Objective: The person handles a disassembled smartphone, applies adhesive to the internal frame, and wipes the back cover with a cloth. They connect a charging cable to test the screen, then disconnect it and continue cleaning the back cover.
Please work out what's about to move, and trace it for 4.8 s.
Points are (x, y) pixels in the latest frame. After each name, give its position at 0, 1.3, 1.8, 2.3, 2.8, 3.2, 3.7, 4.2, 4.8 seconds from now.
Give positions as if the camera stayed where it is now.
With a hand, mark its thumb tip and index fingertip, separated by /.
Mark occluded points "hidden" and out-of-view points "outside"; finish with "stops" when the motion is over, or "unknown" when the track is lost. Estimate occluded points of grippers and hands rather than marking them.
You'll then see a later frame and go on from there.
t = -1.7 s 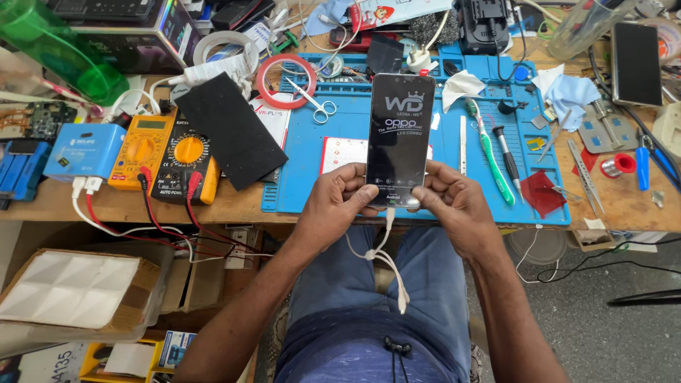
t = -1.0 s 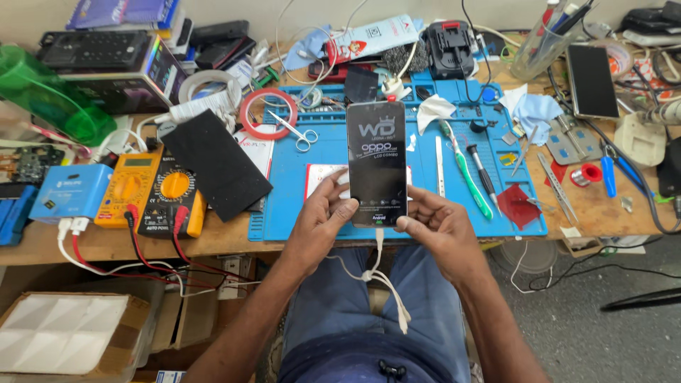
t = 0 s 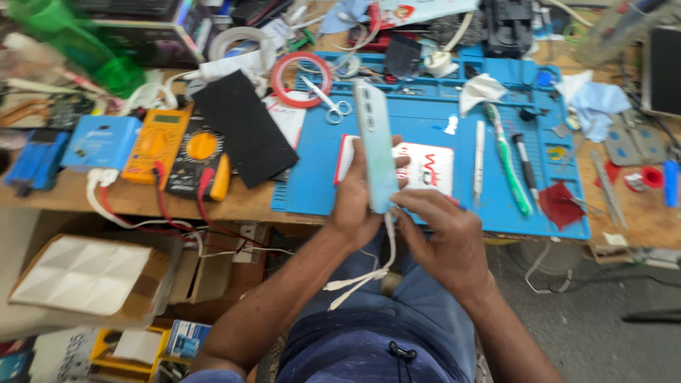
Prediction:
smartphone body: (376, 147) (380, 144) (390, 149) (387, 144) (405, 153) (390, 144) stops
phone back cover: (378, 147) (379, 144) (390, 149) (386, 144) (406, 153) (390, 144) stops
small thin metal pry blade: hidden hidden hidden outside (620, 142) (539, 166) (450, 192) stops
left hand: (348, 140)/(394, 134) (343, 132)/(387, 112) (361, 134)/(398, 118) (363, 130)/(398, 117) (372, 139)/(416, 131) (355, 133)/(398, 119) (353, 135)/(395, 120) stops
right hand: (400, 210)/(401, 195) (577, 185)/(579, 175) (588, 207)/(598, 189) outside (618, 186)/(623, 183) (463, 189)/(471, 167) (447, 189)/(451, 182) stops

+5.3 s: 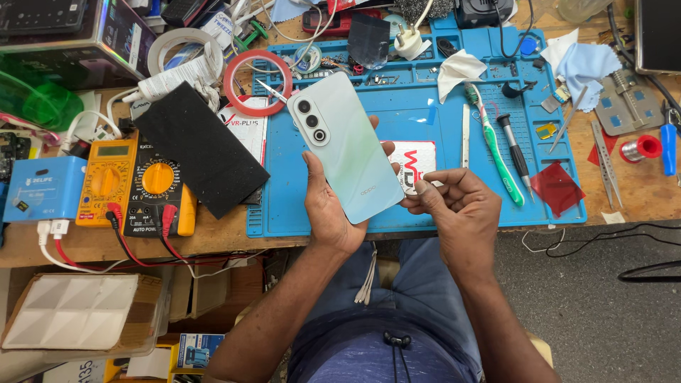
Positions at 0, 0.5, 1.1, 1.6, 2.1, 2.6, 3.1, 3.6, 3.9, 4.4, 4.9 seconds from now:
smartphone body: (346, 148) (346, 149) (345, 166) (349, 149) (354, 160) (390, 162) (422, 184) (378, 178) stops
phone back cover: (346, 148) (345, 149) (359, 148) (464, 73) (503, 82) (518, 92) stops
white glue tube: (176, 79) (176, 79) (176, 79) (176, 79) (176, 79) (176, 79) (176, 79) (176, 79) (176, 79) (175, 88) (17, 1)
black rectangular sheet: (200, 150) (200, 150) (200, 150) (200, 150) (200, 150) (200, 150) (245, 142) hidden hidden hidden (145, 142)
left hand: (300, 152)/(352, 116) (300, 151)/(354, 119) (309, 156)/(360, 124) (302, 152)/(349, 123) (319, 177)/(339, 149) (346, 174)/(366, 147) (274, 208)/(285, 165) (208, 120)/(200, 89) unknown
right hand: (420, 184)/(422, 180) (424, 180)/(424, 174) (415, 187)/(422, 161) (558, 118)/(580, 85) (553, 127)/(551, 104) (414, 201)/(402, 134) (452, 212)/(439, 147) (671, 159)/(677, 137) (615, 149)/(616, 138) (575, 167)/(573, 155) (466, 169)/(466, 137)

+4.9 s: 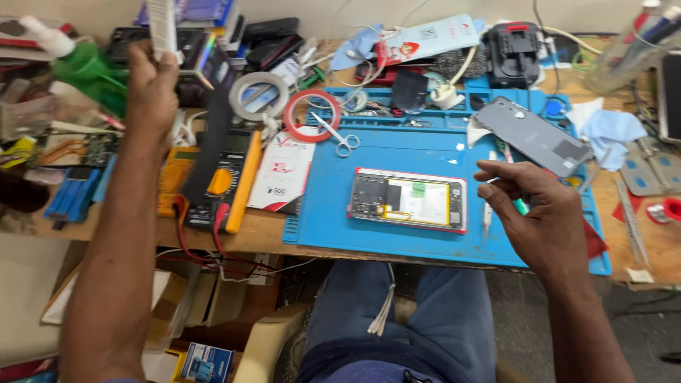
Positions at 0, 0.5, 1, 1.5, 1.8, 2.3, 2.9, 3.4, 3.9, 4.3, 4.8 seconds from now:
white glue tube: (162, 23) (424, 200) (421, 256) (423, 250) (470, 222) (406, 170) (399, 167) (401, 167) (403, 167) (408, 167) (415, 169)
small white glue cap: hidden hidden (373, 266) (367, 253) (309, 185) hidden hidden hidden hidden hidden hidden
black rectangular sheet: (213, 138) (232, 154) stops
left hand: (169, 48)/(163, 41) (381, 224)/(374, 196) (389, 280)/(384, 244) (367, 259)/(364, 239) (315, 192)/(307, 180) (364, 227)/(340, 137) (365, 229)/(341, 139) stops
right hand: (482, 191)/(484, 164) (459, 196)/(453, 159) (439, 254)/(441, 222) (444, 249)/(439, 239) (485, 221)/(482, 207) (414, 169)/(416, 158) (406, 166)/(409, 157) (406, 166)/(409, 159) (409, 165)/(412, 158) (414, 165)/(417, 160) (420, 166)/(423, 161)

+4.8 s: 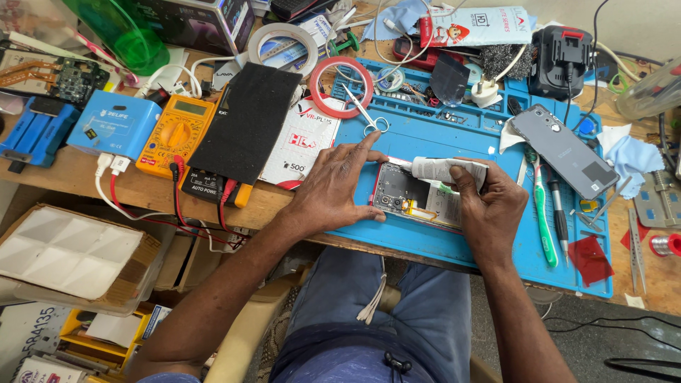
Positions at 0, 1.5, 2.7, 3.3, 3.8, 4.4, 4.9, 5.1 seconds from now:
white glue tube: (447, 170) (466, 176) (482, 180) (492, 183) (507, 186) (525, 191) (537, 198) (526, 205)
right hand: (454, 168)/(455, 162) (471, 172)/(474, 168) (487, 177)/(492, 172) (497, 179)/(505, 173) (513, 182)/(521, 177) (533, 187)/(540, 183) (549, 197)/(554, 188) (547, 214)/(547, 198)

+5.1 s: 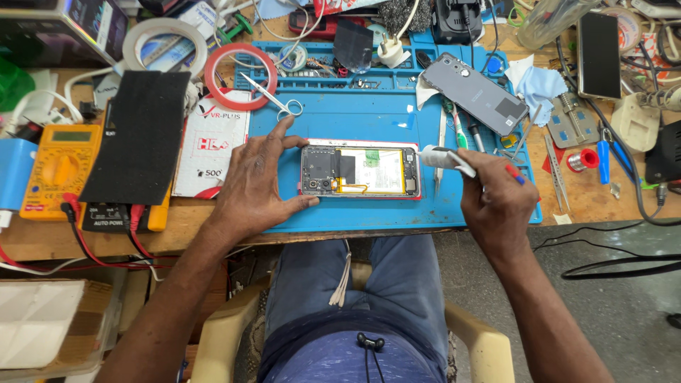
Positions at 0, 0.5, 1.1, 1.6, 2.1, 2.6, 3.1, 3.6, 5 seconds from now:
white glue tube: (447, 160) (441, 187) (447, 206) (482, 187) (452, 172) (446, 173) (443, 179) (475, 183) (325, 163)
right hand: (468, 165)/(463, 149) (470, 196)/(456, 180) (473, 213)/(458, 200) (488, 188)/(492, 175) (469, 177)/(468, 168) (464, 179)/(459, 170) (461, 183)/(455, 177) (481, 183)/(482, 175) (347, 172)/(334, 154)

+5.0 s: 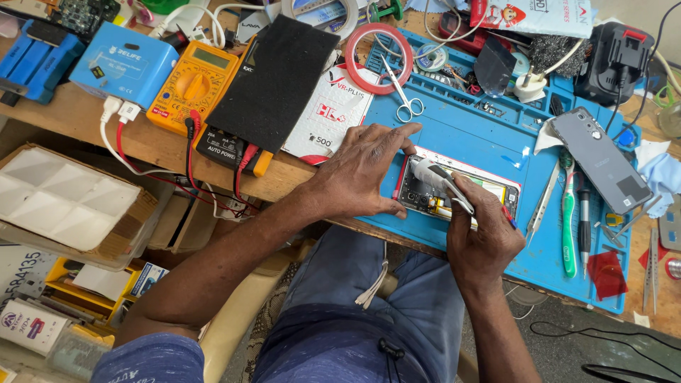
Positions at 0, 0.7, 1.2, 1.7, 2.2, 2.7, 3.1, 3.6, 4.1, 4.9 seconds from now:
white glue tube: (441, 179) (430, 190) (426, 197) (425, 206) (426, 215) (429, 225) (456, 215) (468, 218) (478, 224) (504, 234)
right hand: (457, 196)/(460, 175) (450, 203)/(446, 190) (447, 210)/(442, 200) (444, 215)/(440, 207) (444, 223)/(441, 215) (447, 230)/(443, 221) (464, 214)/(467, 205) (476, 216)/(481, 210) (485, 221)/(490, 217) (513, 232)/(517, 227)

